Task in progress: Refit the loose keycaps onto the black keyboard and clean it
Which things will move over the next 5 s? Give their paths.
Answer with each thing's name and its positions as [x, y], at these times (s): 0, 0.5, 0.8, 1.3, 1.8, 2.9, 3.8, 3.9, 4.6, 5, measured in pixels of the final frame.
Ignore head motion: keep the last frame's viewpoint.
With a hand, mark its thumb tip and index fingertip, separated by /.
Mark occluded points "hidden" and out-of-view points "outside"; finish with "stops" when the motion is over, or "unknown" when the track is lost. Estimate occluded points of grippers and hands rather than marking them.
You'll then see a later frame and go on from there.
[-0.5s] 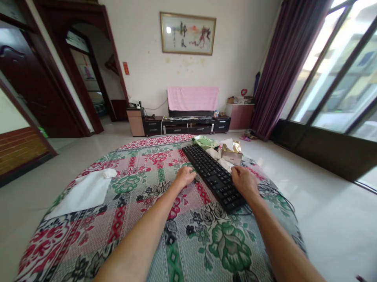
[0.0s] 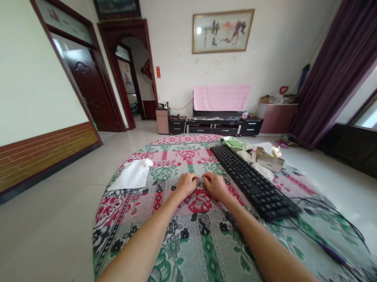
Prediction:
white paper sheet: [132, 175] [132, 175] [132, 175] [132, 175] [132, 175] [132, 175] [136, 166] [137, 165] [141, 157] [142, 157]
left hand: [197, 179]/[200, 179] [194, 171]/[196, 173] [174, 163]/[176, 164] [152, 159]/[153, 157] [142, 162]/[141, 161] [167, 175]/[169, 173] [142, 162]/[141, 162] [142, 161]/[142, 160] [159, 162]/[159, 163] [161, 164]/[161, 165]
right hand: [206, 177]/[203, 180] [206, 175]/[205, 178] [191, 171]/[190, 174] [181, 168]/[180, 170] [179, 169]/[177, 171] [202, 172]/[199, 171] stops

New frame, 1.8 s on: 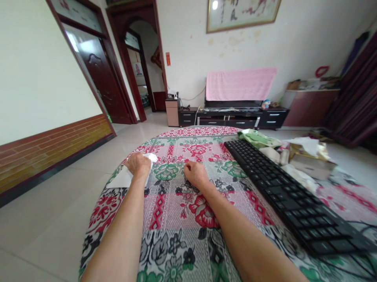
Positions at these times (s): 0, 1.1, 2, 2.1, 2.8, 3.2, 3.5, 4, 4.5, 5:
white paper sheet: [125, 175] [125, 175] [137, 162] [138, 162] [142, 152] [143, 152] [139, 154] [128, 163] [133, 168] [133, 166]
left hand: [144, 158]/[144, 156] [171, 174]/[175, 171] [144, 158]/[144, 158] [144, 157]/[144, 155] [164, 158]/[164, 159] [165, 161]/[165, 161] [156, 168]/[158, 169] [146, 170]/[144, 168] [146, 172]/[137, 168] [145, 171]/[136, 164]
right hand: [186, 168]/[183, 170] [214, 173]/[210, 171] stops

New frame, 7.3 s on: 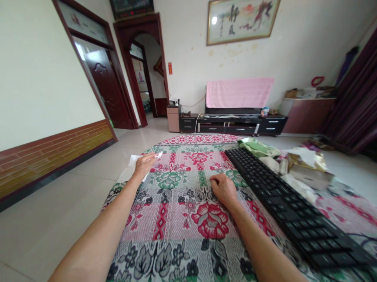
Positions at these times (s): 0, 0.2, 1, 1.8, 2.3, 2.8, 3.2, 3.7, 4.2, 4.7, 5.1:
black keyboard: [273, 192] [273, 192] [273, 192] [273, 192] [273, 192] [273, 192] [273, 192] [276, 193] [258, 191] [182, 188] [165, 194]
small crumpled white tissue: [157, 156] hidden hidden hidden hidden [150, 166] [147, 165] stops
left hand: [154, 158]/[156, 156] [145, 160]/[146, 158] [147, 171]/[148, 164] [149, 170]/[147, 174] [149, 169]/[148, 171] [154, 169]/[153, 165] [224, 184]/[226, 180] [261, 195]/[251, 182] [242, 188]/[243, 183] [172, 181]/[173, 181] [159, 181]/[159, 185]
right hand: [214, 180]/[210, 180] [214, 180]/[210, 180] [214, 180]/[211, 180] [215, 180]/[210, 181] [215, 180]/[211, 181] [215, 181]/[210, 181] [247, 176]/[241, 172] [300, 191]/[302, 200] [278, 186]/[275, 195] [197, 187]/[197, 188] [177, 196]/[183, 192]

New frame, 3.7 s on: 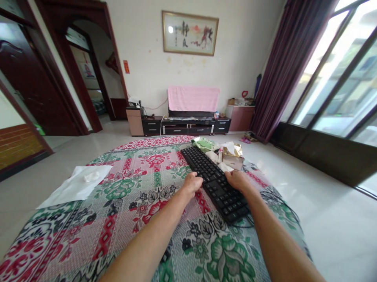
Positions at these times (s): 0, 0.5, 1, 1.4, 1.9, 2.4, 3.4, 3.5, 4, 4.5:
black keyboard: [210, 178] [196, 178] [131, 191] [111, 201] [103, 205] [100, 204] [96, 200] stops
left hand: [203, 181]/[198, 173] [188, 179]/[189, 175] [121, 188]/[124, 188] [105, 191]/[107, 195] [96, 193]/[95, 197] [95, 193]/[91, 200] [145, 190]/[147, 192] [144, 190]/[146, 192] [143, 190]/[144, 194] [120, 175]/[124, 177]
right hand: [226, 172]/[229, 179] [211, 172]/[211, 180] [147, 188]/[149, 189] [125, 201]/[133, 197] [119, 205]/[124, 203] [121, 200]/[123, 204] [155, 188]/[150, 189] stops

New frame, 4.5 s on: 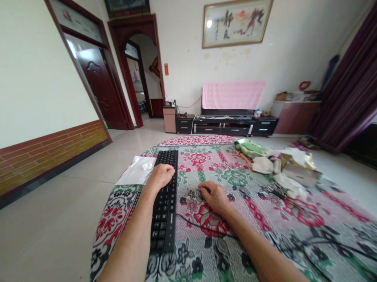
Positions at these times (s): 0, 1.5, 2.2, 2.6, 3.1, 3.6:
black keyboard: [163, 193] [211, 186] [215, 186] [219, 185] stops
left hand: [173, 170]/[175, 172] [188, 180]/[191, 177] [179, 171]/[181, 168] [172, 167]/[170, 162] [174, 167]/[172, 165] [174, 168]/[172, 166]
right hand: [203, 188]/[198, 188] [202, 187]/[214, 170] [199, 190]/[209, 168] [218, 204]/[206, 171] [235, 183]/[237, 165] [270, 179]/[271, 184]

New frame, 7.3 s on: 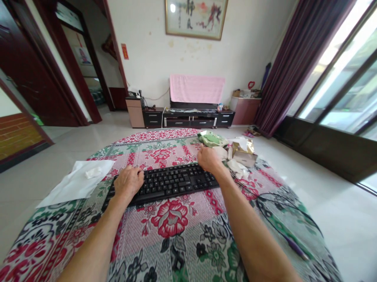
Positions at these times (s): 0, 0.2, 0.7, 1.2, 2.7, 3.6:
small wooden-handled brush: [200, 151] [175, 157] [222, 164] [199, 172] [180, 169] [177, 162]
left hand: [142, 171]/[140, 173] [142, 171]/[140, 173] [142, 171]/[141, 172] [142, 172]/[141, 172] [172, 181]/[175, 172] [179, 165]/[180, 162]
right hand: [194, 153]/[194, 155] [175, 155]/[176, 160] [220, 155]/[220, 160] [198, 161]/[200, 168] [179, 163]/[179, 173] [197, 167]/[195, 164]

